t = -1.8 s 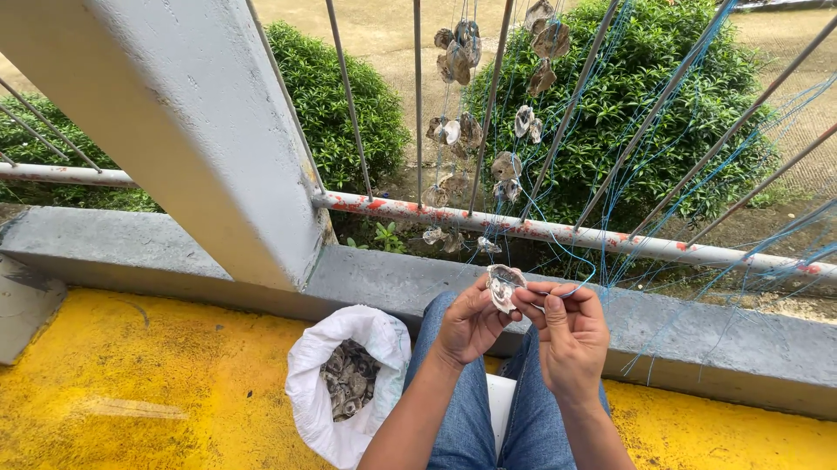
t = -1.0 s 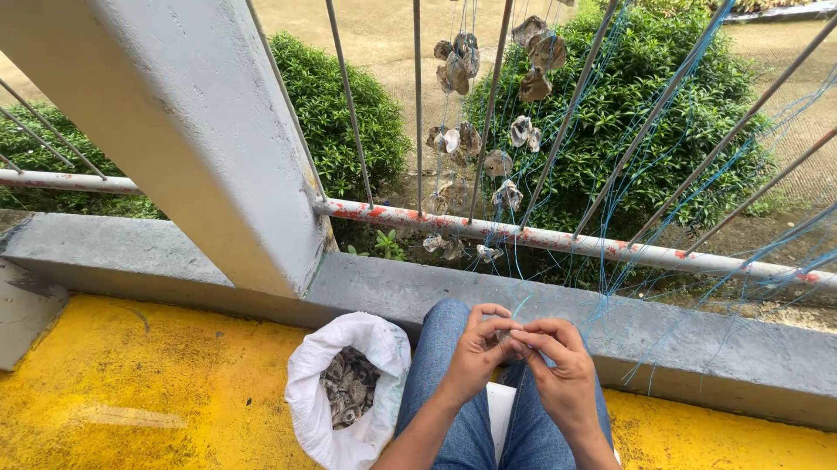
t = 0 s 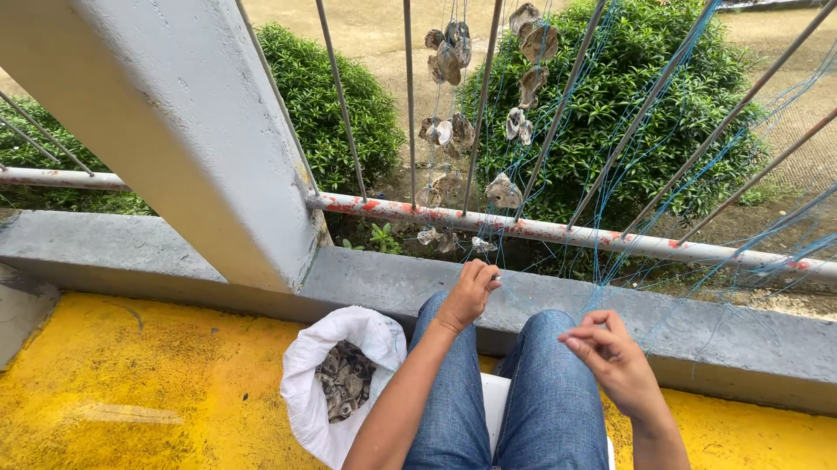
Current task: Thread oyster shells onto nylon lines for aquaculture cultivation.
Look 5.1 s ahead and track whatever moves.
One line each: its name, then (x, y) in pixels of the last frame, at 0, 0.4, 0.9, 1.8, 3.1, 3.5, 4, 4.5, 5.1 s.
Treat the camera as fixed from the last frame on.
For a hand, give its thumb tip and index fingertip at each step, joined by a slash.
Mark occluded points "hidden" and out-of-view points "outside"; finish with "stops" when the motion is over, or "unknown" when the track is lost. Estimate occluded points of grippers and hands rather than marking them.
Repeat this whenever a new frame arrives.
small white oyster shell: (494, 275) (500, 283) (495, 292) (482, 286) (501, 249) stops
blue nylon line with shells: (526, 303) (508, 243) (500, 243) (488, 322) (486, 312) (524, 302) (514, 304) (520, 303) (510, 299)
left hand: (500, 285)/(498, 272) (504, 283)/(503, 280) (501, 283)/(501, 283) (490, 279)/(490, 272) (460, 278)/(451, 259) (355, 390)/(356, 394) (376, 423)/(372, 420) unknown
right hand: (571, 340)/(566, 332) (515, 260)/(515, 259) (504, 257)/(503, 255) (512, 375)/(493, 350) (499, 359)/(494, 345) (518, 346)/(509, 347) (521, 352)/(511, 354) (523, 350)/(513, 351) (522, 346)/(513, 347)

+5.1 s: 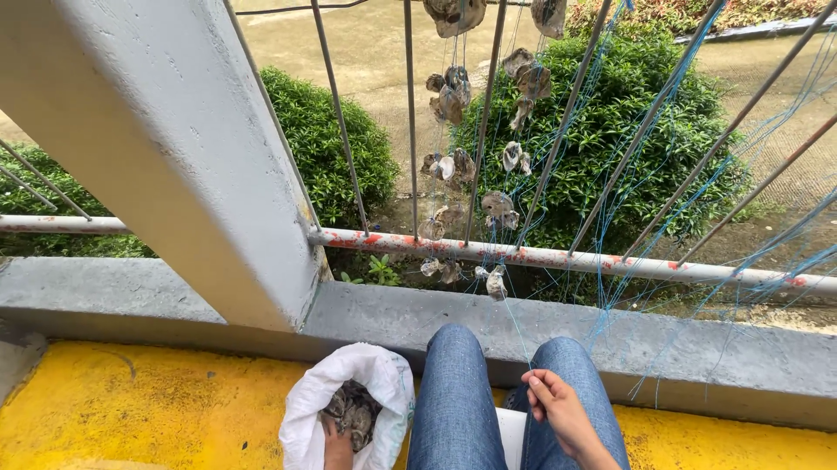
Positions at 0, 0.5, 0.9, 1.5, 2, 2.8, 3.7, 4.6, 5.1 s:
broad cream oyster shell with dark spot: hidden hidden (361, 418) (458, 297) (477, 312) (484, 318) (509, 330) (501, 370) (502, 386)
blue nylon line with shells: (517, 330) (524, 329) (514, 334) (534, 348) (529, 318) (520, 322) (541, 312) (514, 318) (499, 325)
left hand: (352, 432)/(352, 421) (346, 432)/(346, 404) (347, 406)/(355, 399) (434, 304)/(437, 280) (440, 295)/(476, 298) (451, 297)/(492, 302) (481, 314)/(504, 288) (486, 352)/(496, 345) (506, 375)/(507, 363)
right hand: (532, 379)/(522, 380) (533, 378)/(523, 376) (537, 381)/(519, 372) (549, 338)/(542, 331) (558, 321)/(560, 313) (515, 332)/(521, 329) (530, 324)/(535, 319) (504, 349)/(501, 346) (503, 374)/(498, 363)

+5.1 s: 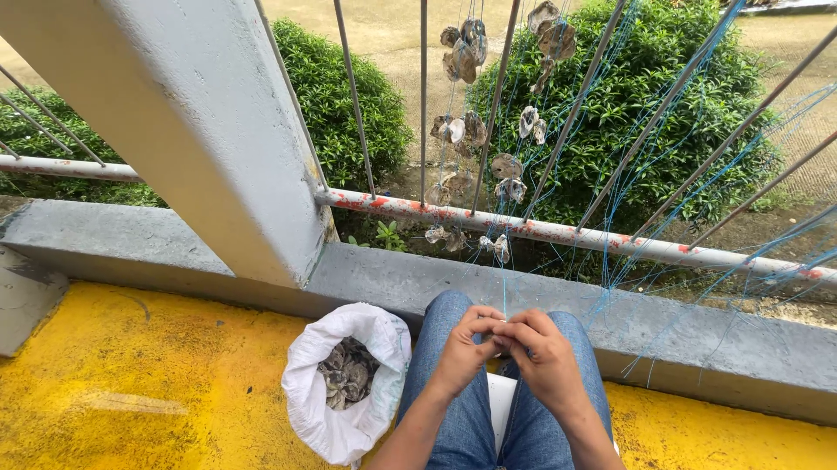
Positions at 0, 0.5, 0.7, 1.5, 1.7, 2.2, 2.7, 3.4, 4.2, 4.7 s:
broad cream oyster shell with dark spot: (502, 350) (478, 336) (493, 348) (485, 324) (489, 330) (493, 341) (489, 303) (501, 334) (502, 344) (502, 347)
blue nylon line with shells: (504, 290) (493, 287) (512, 298) (508, 294) (507, 295) (503, 290) (520, 292) (527, 278) (488, 286) (492, 291)
left hand: (507, 339)/(509, 328) (491, 327)/(489, 324) (493, 322)/(494, 325) (496, 322)/(493, 312) (500, 325)/(499, 317) (499, 325)/(500, 326) (476, 295)/(475, 297) (513, 319)/(509, 311) (497, 313)/(496, 315) (499, 318)/(496, 318)
right hand: (504, 338)/(500, 326) (533, 327)/(532, 319) (522, 326)/(521, 320) (513, 316)/(508, 319) (514, 312)/(509, 315) (515, 301)/(508, 302) (545, 278)/(538, 280) (537, 273)/(535, 274) (505, 321)/(500, 315) (505, 319)/(505, 308)

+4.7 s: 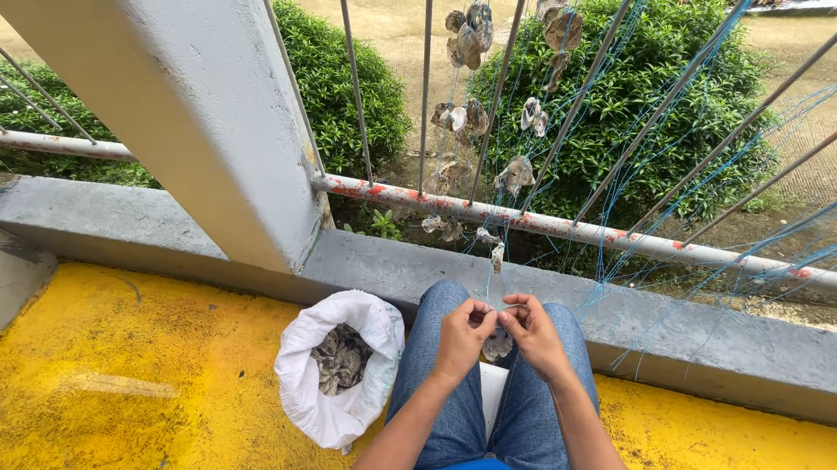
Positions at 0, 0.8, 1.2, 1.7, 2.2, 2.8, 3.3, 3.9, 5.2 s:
broad cream oyster shell with dark spot: (497, 343) (499, 340) (493, 325) (489, 349) (494, 340) (506, 343) (509, 335) (441, 279) (481, 257)
blue nylon line with shells: (489, 287) (489, 294) (489, 288) (492, 286) (487, 278) (503, 276) (519, 277) (445, 234) (510, 250)
left hand: (495, 315)/(492, 315) (489, 326)/(486, 336) (486, 318)/(484, 328) (494, 311)/(491, 315) (492, 298)/(492, 305) (503, 311)/(508, 313) (506, 330)/(506, 326) (441, 256)/(439, 257) (508, 283)/(513, 270)
right hand: (501, 316)/(501, 305) (499, 327)/(497, 321) (497, 333)/(497, 323) (498, 333)/(501, 331) (492, 353)/(493, 346) (506, 294)/(495, 291) (522, 294)/(514, 293) (514, 323)/(507, 315) unknown

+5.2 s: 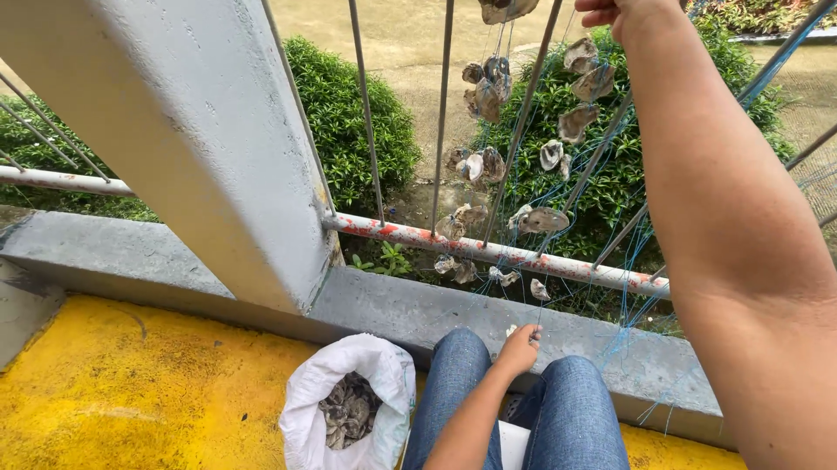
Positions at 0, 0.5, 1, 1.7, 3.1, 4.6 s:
broad cream oyster shell with dark spot: (514, 333) (520, 357) (526, 384) (508, 333) stops
rough grey-white oyster shell: hidden hidden hidden hidden (454, 374) (519, 369)
blue nylon line with shells: (540, 313) (532, 311) (529, 318) (514, 305) hidden hidden
blue nylon line: hidden hidden (650, 150) (570, 310) (583, 315) (557, 378)
left hand: (536, 342)/(541, 329) (527, 333)/(531, 336) (522, 344)/(524, 332) (368, 411)/(363, 399) (429, 344)/(460, 361) (506, 370)/(529, 344)

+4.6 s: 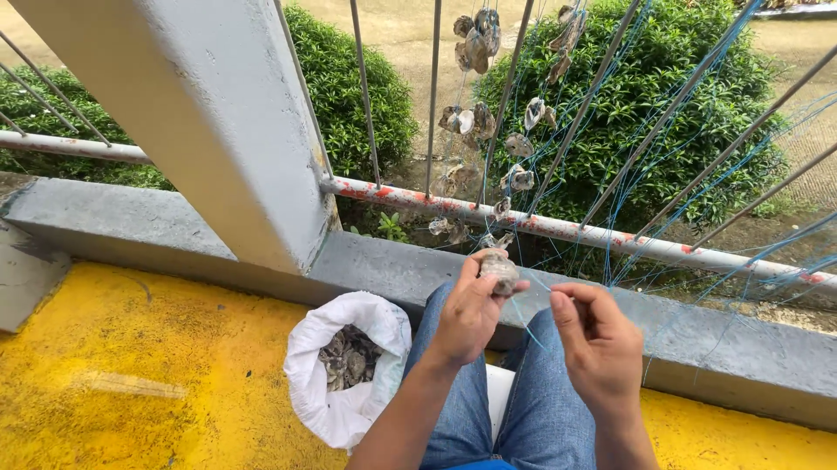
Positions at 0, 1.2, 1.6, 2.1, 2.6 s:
rough grey-white oyster shell: (497, 273) (505, 267) (509, 284) (510, 292) (496, 339)
blue nylon line: (530, 274) (521, 259) (518, 255) (517, 255) (519, 268)
left hand: (486, 273)/(506, 252) (495, 284)/(498, 265) (492, 280)/(505, 277) (493, 283)/(504, 283) (517, 351)/(511, 307)
right hand: (558, 298)/(556, 288) (541, 290)/(547, 285) (541, 295)/(546, 289) (537, 305)/(541, 296) (508, 341)/(503, 331)

